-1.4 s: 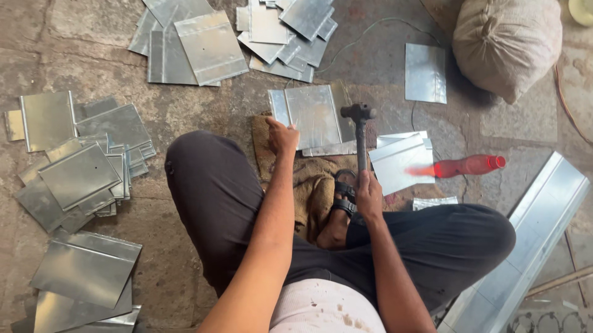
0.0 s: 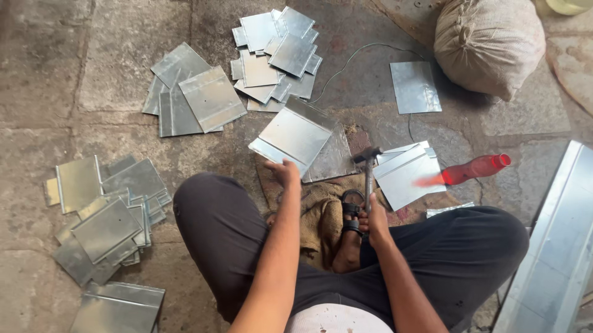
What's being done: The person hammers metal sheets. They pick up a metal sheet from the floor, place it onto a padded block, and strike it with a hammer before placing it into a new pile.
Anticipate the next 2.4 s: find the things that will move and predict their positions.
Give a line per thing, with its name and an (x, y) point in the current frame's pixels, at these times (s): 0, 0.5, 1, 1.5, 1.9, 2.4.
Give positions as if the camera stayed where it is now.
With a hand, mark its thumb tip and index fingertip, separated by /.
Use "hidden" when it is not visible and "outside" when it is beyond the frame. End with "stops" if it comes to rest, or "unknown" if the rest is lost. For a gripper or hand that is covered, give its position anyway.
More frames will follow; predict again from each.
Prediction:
metal sheet with folded edges: (294, 135) (308, 145) (303, 144) (308, 126) stops
dark ball-peen hammer: (369, 176) (368, 179) (364, 176) (368, 164) (393, 170) (418, 181)
left hand: (285, 157)/(268, 158) (311, 152)/(307, 151) (286, 131)/(262, 133) (298, 119)/(271, 122) stops
right hand: (374, 194)/(364, 207) (364, 190)/(358, 201) (346, 199)/(350, 205) (371, 191)/(363, 200) (379, 190)/(373, 199) (394, 201)/(380, 205)

